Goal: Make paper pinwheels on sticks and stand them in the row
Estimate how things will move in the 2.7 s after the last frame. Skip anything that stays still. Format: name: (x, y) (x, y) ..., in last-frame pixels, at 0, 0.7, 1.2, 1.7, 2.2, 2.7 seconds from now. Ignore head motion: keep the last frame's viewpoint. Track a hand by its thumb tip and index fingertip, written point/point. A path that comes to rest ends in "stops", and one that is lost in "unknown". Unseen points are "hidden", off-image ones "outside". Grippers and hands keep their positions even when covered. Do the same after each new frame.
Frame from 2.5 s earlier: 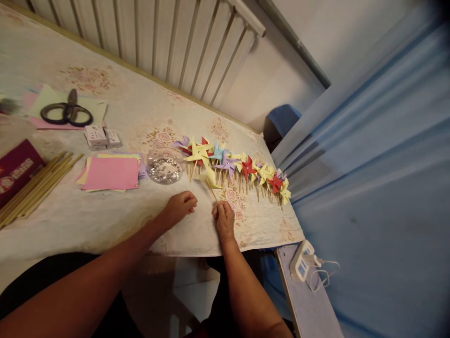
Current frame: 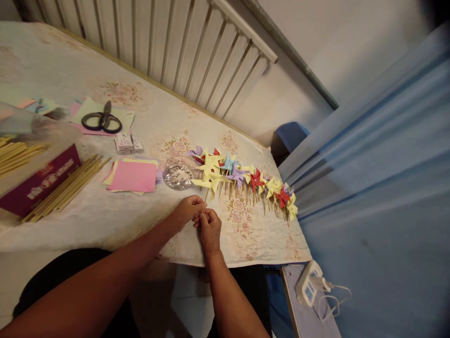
left hand: (208, 205)/(202, 208) (207, 204)/(202, 205) (191, 189)/(189, 177) (191, 188)/(192, 178) (192, 188)/(193, 182) (197, 196)/(197, 190)

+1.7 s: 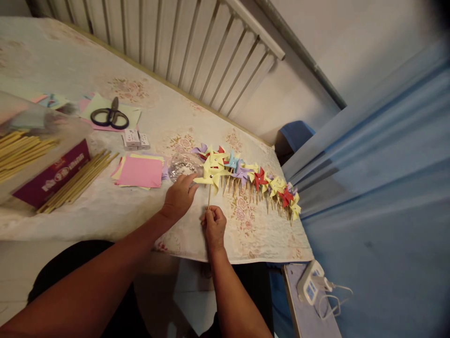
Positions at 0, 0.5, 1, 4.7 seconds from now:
yellow paper pinwheel on a stick: (212, 176) (209, 175) (209, 176) (204, 170)
left hand: (196, 184)/(197, 175) (197, 185)/(198, 179) (202, 193)/(202, 187) (180, 222)/(179, 214)

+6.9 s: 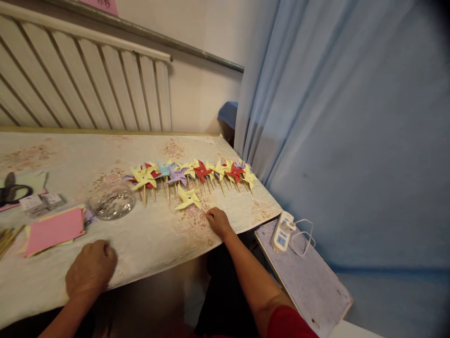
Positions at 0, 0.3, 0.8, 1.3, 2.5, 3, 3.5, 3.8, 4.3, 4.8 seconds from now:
yellow paper pinwheel on a stick: (188, 198) (189, 199) (190, 199) (191, 200) (196, 194) (199, 193) stops

